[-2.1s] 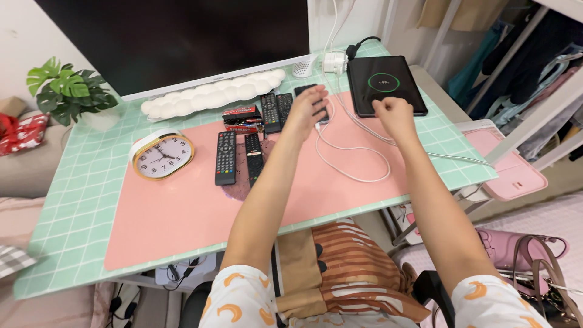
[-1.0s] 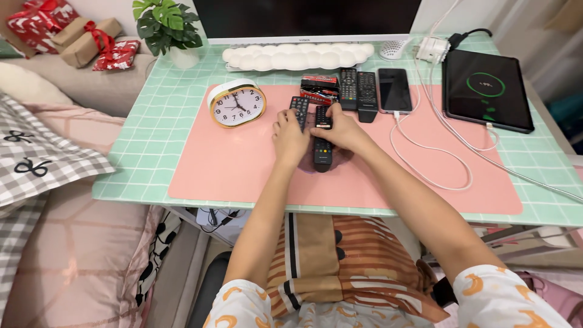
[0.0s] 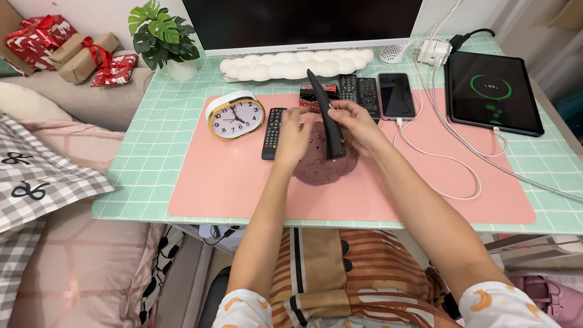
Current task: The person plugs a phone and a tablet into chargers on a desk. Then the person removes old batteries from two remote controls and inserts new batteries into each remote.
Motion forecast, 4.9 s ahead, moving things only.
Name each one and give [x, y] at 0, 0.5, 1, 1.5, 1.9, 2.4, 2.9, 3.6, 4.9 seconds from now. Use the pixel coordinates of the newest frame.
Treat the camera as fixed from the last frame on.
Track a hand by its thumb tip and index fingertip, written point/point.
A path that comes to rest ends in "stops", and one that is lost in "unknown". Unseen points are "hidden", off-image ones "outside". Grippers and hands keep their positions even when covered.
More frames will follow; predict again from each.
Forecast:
long black remote control: [326, 115] [315, 90] [301, 93] [302, 87] [323, 98] [337, 91] [323, 74] [352, 63] [349, 86]
mauve cleaning cloth: [322, 161] [322, 161] [314, 154] [352, 96] [312, 81] [347, 58] [320, 75] [364, 43] [353, 56]
left hand: [309, 119]/[306, 111] [311, 87]/[328, 97] [305, 90]/[321, 100] [303, 87]/[319, 87] [319, 95]/[333, 93] [331, 103]/[346, 99] [311, 97]/[326, 88] [344, 87]/[353, 75] [344, 101]/[350, 93]
right hand: [332, 112]/[332, 105] [330, 115]/[331, 108] [321, 166]/[319, 123] [365, 108]/[372, 93] [337, 113]/[324, 92] [364, 95]/[352, 71] [328, 125]/[318, 103] [371, 80]/[367, 65] [364, 88]/[359, 74]

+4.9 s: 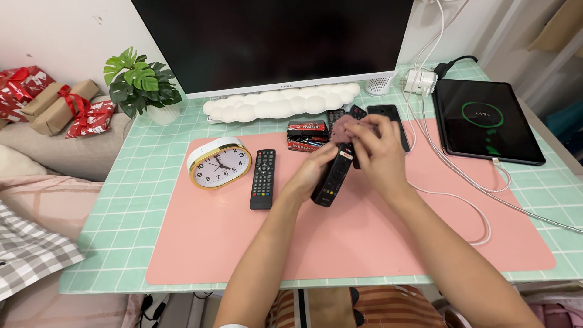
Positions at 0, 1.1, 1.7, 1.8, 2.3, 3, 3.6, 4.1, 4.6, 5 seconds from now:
long black remote control: [341, 159] [299, 128] [311, 118] [313, 116] [310, 117] [341, 136] [350, 147] [335, 133] [315, 123] [338, 130]
mauve cleaning cloth: [343, 129] [316, 164] [337, 189] [340, 189] [332, 164] [351, 159] [378, 143] [342, 143] [325, 162] [333, 148]
left hand: [335, 149]/[340, 139] [288, 126]/[303, 124] [306, 125]/[302, 108] [305, 126]/[304, 107] [299, 126]/[304, 109] [328, 140]/[339, 125] [338, 144]/[352, 131] [321, 137]/[332, 122] [302, 130]/[310, 114] [322, 139]/[331, 122]
right hand: [355, 140]/[349, 127] [327, 174]/[318, 168] [334, 159]/[338, 141] [338, 154]/[338, 140] [334, 157]/[327, 147] [351, 141]/[351, 132] [382, 120]/[383, 109] [345, 148]/[341, 138] [333, 169]/[325, 160] [336, 157]/[334, 148]

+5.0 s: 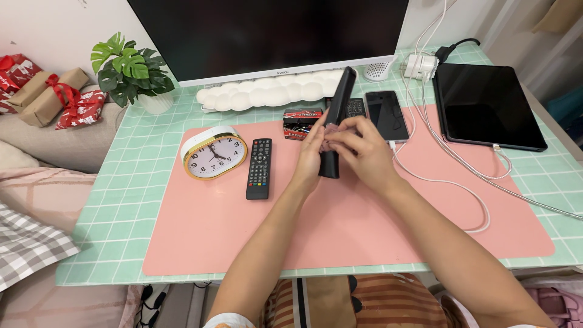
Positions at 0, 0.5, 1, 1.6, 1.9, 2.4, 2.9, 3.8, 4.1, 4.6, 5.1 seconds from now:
long black remote control: [336, 118] [354, 145] [342, 124] [317, 115] [318, 116] [335, 119] [371, 99] [378, 98] [383, 93] [389, 90] [388, 88]
mauve cleaning cloth: [332, 137] [379, 134] [355, 167] [360, 183] [376, 181] [367, 193] stops
black battery cover: hidden hidden hidden hidden hidden hidden [348, 140] [349, 143] [353, 151] [359, 170] [358, 176]
black and gold battery: hidden hidden hidden hidden hidden hidden hidden hidden [367, 133] [379, 132] [377, 133]
left hand: [320, 127]/[329, 110] [345, 137]/[358, 125] [329, 128]/[337, 112] [305, 122]/[313, 105] [308, 121]/[321, 115] [331, 127]/[336, 116] [343, 135]/[343, 139] [354, 145]/[352, 135] [357, 153]/[354, 140] [354, 181]/[359, 170] [341, 181]/[359, 177]
right hand: [334, 146]/[332, 137] [382, 106]/[384, 98] [354, 126]/[357, 119] [336, 165]/[331, 159] [350, 153]/[350, 149] [345, 130]/[337, 140] [358, 118]/[360, 113] [375, 106]/[360, 104] [384, 102]/[368, 100] [399, 95]/[374, 95] [397, 96]/[372, 94]

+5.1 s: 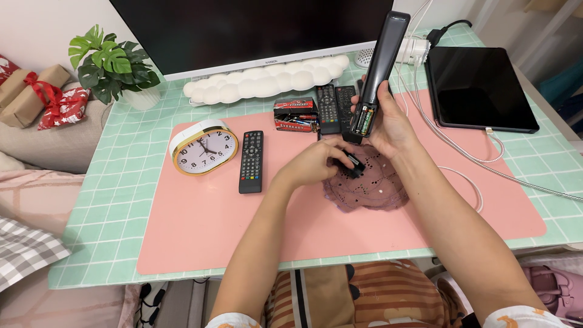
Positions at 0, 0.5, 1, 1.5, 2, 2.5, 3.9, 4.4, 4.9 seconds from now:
long black remote control: [378, 74] [367, 81] [359, 88] [353, 94] [358, 89] [359, 87] [355, 92] [352, 91] [351, 94]
black and gold battery: [362, 118] [353, 128] [348, 135] [346, 139] [335, 133] [324, 127] hidden hidden hidden
black and gold battery: [368, 120] [358, 129] [352, 136] [351, 140] [353, 136] [355, 132] [353, 134] [352, 138] [352, 138]
left hand: [333, 171]/[351, 166] [344, 134]/[346, 122] [343, 133]/[347, 122] [343, 128]/[343, 123] [352, 136]/[346, 129] [326, 123]/[319, 120] [329, 130]/[327, 124] [347, 137]/[348, 125] [348, 148]/[349, 132]
right hand: [387, 81]/[362, 80] [376, 89]/[354, 87] [366, 97]/[348, 96] [359, 102]/[345, 105] [363, 98]/[347, 103] [367, 94]/[347, 93] [367, 95]/[342, 95] [366, 97]/[339, 99] [363, 101]/[344, 106]

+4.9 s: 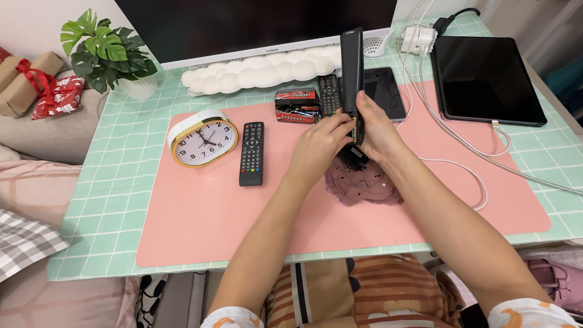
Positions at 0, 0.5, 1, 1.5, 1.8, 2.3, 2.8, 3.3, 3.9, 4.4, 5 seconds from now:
long black remote control: [353, 85] [350, 86] [357, 85] [353, 79] [355, 77] [350, 80] [349, 85] [347, 87] [341, 90] [348, 83] [345, 85]
left hand: [349, 140]/[351, 124] [351, 143]/[351, 128] [352, 136]/[348, 120] [339, 124]/[337, 108] [347, 130]/[342, 119] [346, 136]/[340, 131] [347, 137]/[341, 129] [345, 135]/[342, 129] [341, 133]/[342, 129] [339, 132]/[346, 122] [342, 129]/[347, 118]
right hand: [365, 91]/[345, 97] [359, 95]/[345, 100] [365, 93]/[351, 95] [345, 115]/[350, 82] [349, 108]/[354, 81] [345, 113]/[351, 85] [344, 113]/[350, 92] [340, 115]/[347, 96] [339, 118]/[349, 98] [346, 102]/[347, 92] [349, 98]/[347, 90]

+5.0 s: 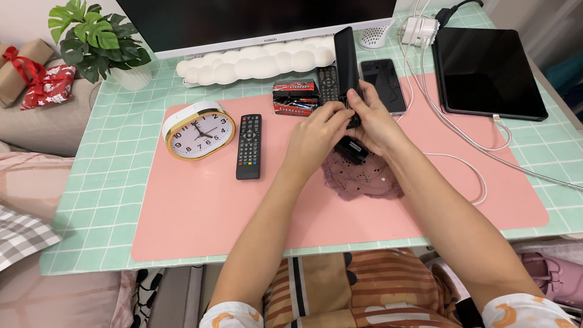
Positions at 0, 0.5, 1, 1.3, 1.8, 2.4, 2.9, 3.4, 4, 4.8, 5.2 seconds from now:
long black remote control: [348, 77] [349, 78] [347, 67] [353, 65] [354, 65] [356, 64] [356, 64] [355, 64] [359, 58] [354, 59] [348, 62]
black and gold battery: hidden hidden [337, 116] [296, 118] [302, 134] [303, 137] [304, 140] [304, 140] hidden hidden hidden
red and black battery: hidden hidden hidden hidden hidden hidden hidden [307, 102] [331, 96] [336, 112] [338, 113]
left hand: [345, 123]/[350, 111] [342, 123]/[339, 112] [336, 125]/[331, 110] [297, 128]/[294, 121] [301, 137]/[294, 136] [302, 108]/[304, 106] [301, 103]/[302, 104] [303, 102]/[305, 95] [330, 105]/[330, 94] [338, 113]/[336, 100] [341, 112]/[337, 102]
right hand: [352, 90]/[350, 82] [349, 92]/[350, 82] [343, 99]/[354, 74] [352, 93]/[360, 72] [354, 90]/[355, 71] [357, 88]/[357, 69] [359, 88]/[358, 69] [357, 88]/[356, 69] [359, 86]/[361, 65] [353, 91]/[358, 66] [350, 94]/[355, 68]

